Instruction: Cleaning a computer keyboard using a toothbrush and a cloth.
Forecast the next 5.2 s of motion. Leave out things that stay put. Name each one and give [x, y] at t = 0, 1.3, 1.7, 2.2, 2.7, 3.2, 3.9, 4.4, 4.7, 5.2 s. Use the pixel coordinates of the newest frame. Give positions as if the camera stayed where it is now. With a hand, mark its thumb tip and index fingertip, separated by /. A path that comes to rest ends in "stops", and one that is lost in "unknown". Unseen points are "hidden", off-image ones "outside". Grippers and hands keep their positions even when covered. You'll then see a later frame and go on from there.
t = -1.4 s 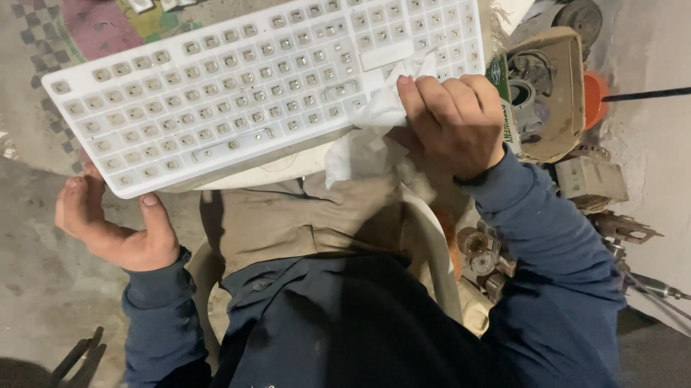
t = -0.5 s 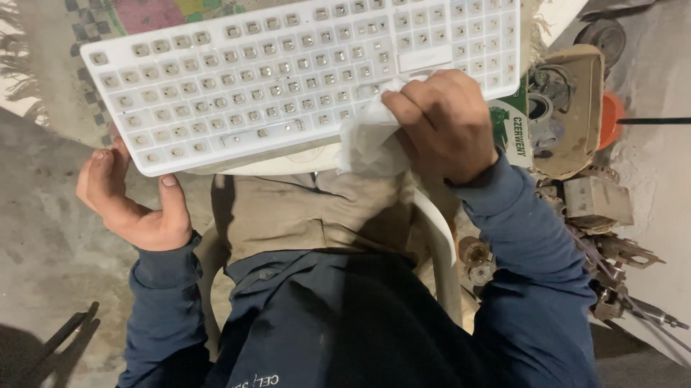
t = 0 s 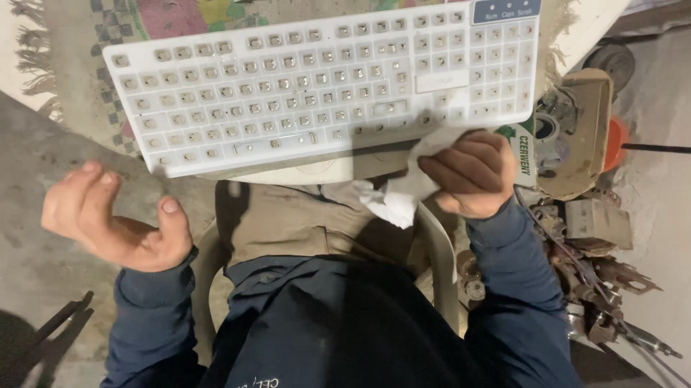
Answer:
white cleaning cloth: [408, 181] [420, 191] [391, 146] [381, 139] [398, 142] [419, 195] [417, 201] [415, 198] [415, 197] [363, 145]
left hand: [162, 192]/[114, 173] [378, 99]/[373, 90] [246, 271]/[251, 255] [240, 220]/[224, 182] [277, 206]/[278, 189] [382, 105]/[400, 85] [395, 102]/[413, 78] [386, 90]/[428, 77] [320, 158]/[351, 132] [146, 234]/[154, 210]
right hand: [429, 193]/[422, 162] [436, 173]/[445, 161] [397, 150]/[418, 102] [382, 153]/[413, 102] [427, 143]/[423, 113] [440, 203]/[441, 172] [437, 207]/[435, 176] [438, 199]/[433, 174] [440, 193]/[432, 170] [381, 140]/[383, 112]

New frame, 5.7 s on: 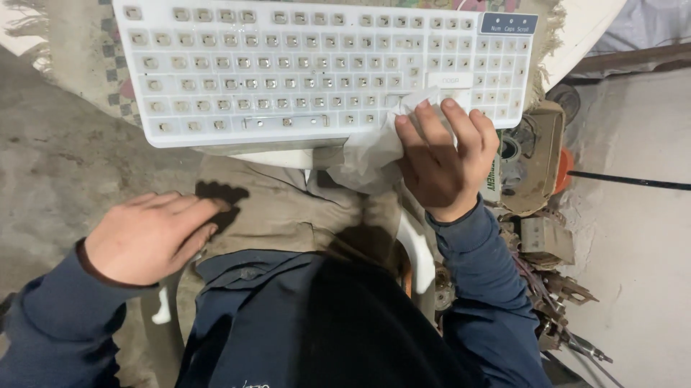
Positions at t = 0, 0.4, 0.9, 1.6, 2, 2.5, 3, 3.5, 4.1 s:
white cleaning cloth: [380, 145] [364, 203] [390, 188] [373, 142] [368, 143] [367, 164] [373, 149] [357, 160] [351, 149]
left hand: [214, 227]/[218, 204] [339, 235]/[341, 176] [368, 202]/[384, 187] [259, 150]/[261, 139] [225, 162]/[215, 142] [353, 198]/[348, 144] [348, 179]/[368, 143] [334, 158]/[344, 132] [324, 169]/[332, 140]
right hand: [399, 145]/[403, 118] [378, 194]/[376, 196] [390, 200]/[409, 182] [333, 190]/[385, 124] [338, 181]/[398, 124] [362, 188]/[384, 144] [365, 171]/[386, 138] [333, 174]/[375, 104] [337, 149]/[364, 102]

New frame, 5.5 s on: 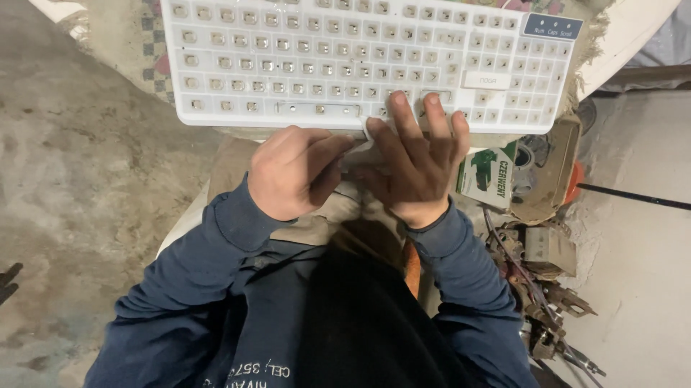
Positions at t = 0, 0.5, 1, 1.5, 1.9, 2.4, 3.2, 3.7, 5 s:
white cleaning cloth: [363, 154] [367, 157] [360, 142] [354, 148] [358, 154] [400, 169] [487, 152] [476, 145] [547, 162]
left hand: [334, 160]/[348, 139] [335, 161]/[349, 140] [332, 160]/[346, 140] [330, 158]/[341, 134] [328, 166]/[341, 140] [344, 177]/[359, 168] [374, 190]/[393, 183] [372, 189]/[390, 185] [366, 194]/[385, 189]
right hand: [352, 163]/[377, 118] [365, 155]/[394, 120] [346, 138]/[379, 100] [340, 135]/[374, 105] [363, 123]/[392, 104] [462, 157]/[466, 140] [516, 111]/[527, 106] [492, 125]/[505, 111] [564, 173]/[576, 156]

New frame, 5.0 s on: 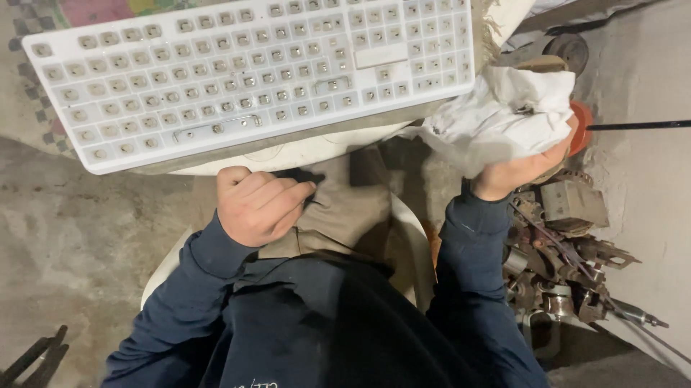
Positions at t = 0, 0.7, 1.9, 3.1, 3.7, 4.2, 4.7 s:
white keyboard without keycaps: [259, 73] [259, 73] [259, 73] [250, 76] [256, 65] [261, 54] [263, 64]
white cleaning cloth: [505, 114] [463, 90] [486, 144] [462, 54] [469, 52] [466, 23] [476, 37]
left hand: [298, 191]/[310, 183] [299, 190]/[309, 182] [368, 223]/[382, 192] [164, 159]/[39, 101] [168, 159]/[39, 101] [169, 160]/[50, 100] [171, 158]/[49, 96]
right hand: [524, 122]/[537, 99] [433, 109]/[444, 105] [458, 170]/[467, 145] [482, 64]/[488, 37] [484, 49]/[491, 29] [484, 5]/outside [487, 42]/[507, 19]

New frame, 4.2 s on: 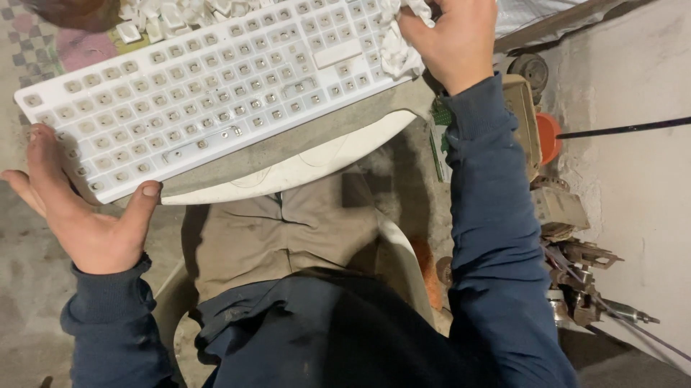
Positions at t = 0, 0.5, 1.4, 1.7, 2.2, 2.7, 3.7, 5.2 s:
white keyboard without keycaps: [232, 88] [235, 95] [245, 99] [247, 100] [251, 104] [255, 103] [255, 106] [265, 110]
white cleaning cloth: [401, 38] [411, 48] [410, 17] [434, 59] outside [452, 83] [417, 56] hidden
left hand: [155, 186]/[45, 142] [157, 185]/[44, 139] [162, 188]/[60, 144] [166, 191]/[63, 148] [168, 202]/[64, 155] [173, 196]/[80, 154] [176, 197]/[84, 162] [162, 220]/[125, 187]
right hand: [412, 21]/[419, 3] [421, 50]/[433, 30] [432, 3]/outside [439, 59]/[437, 44] outside [455, 86]/[457, 73] [418, 68]/[423, 40] unknown

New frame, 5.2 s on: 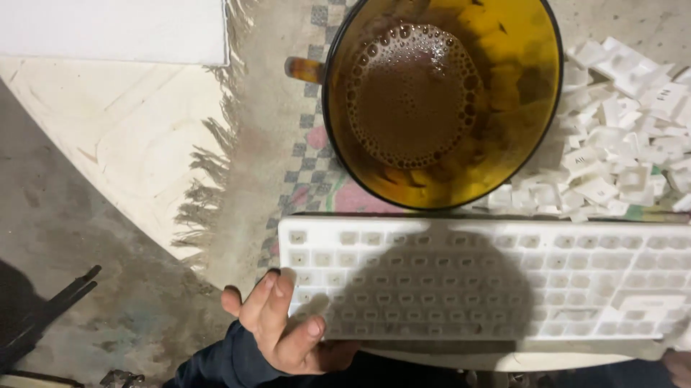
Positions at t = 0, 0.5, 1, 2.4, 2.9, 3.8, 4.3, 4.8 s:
white keyboard without keycaps: [507, 280] [507, 280] [507, 280] [531, 268] [535, 269] [525, 256] [543, 266] [547, 277]
white cleaning cloth: hidden hidden outside [356, 352] [360, 336] [463, 300] [324, 341] [449, 332]
left hand: [334, 359]/[308, 310] [336, 342]/[325, 307] [354, 351]/[310, 314] [353, 344]/[309, 307] [349, 344]/[310, 310] [347, 340]/[315, 304] [357, 342]/[328, 306] [356, 350]/[321, 320]

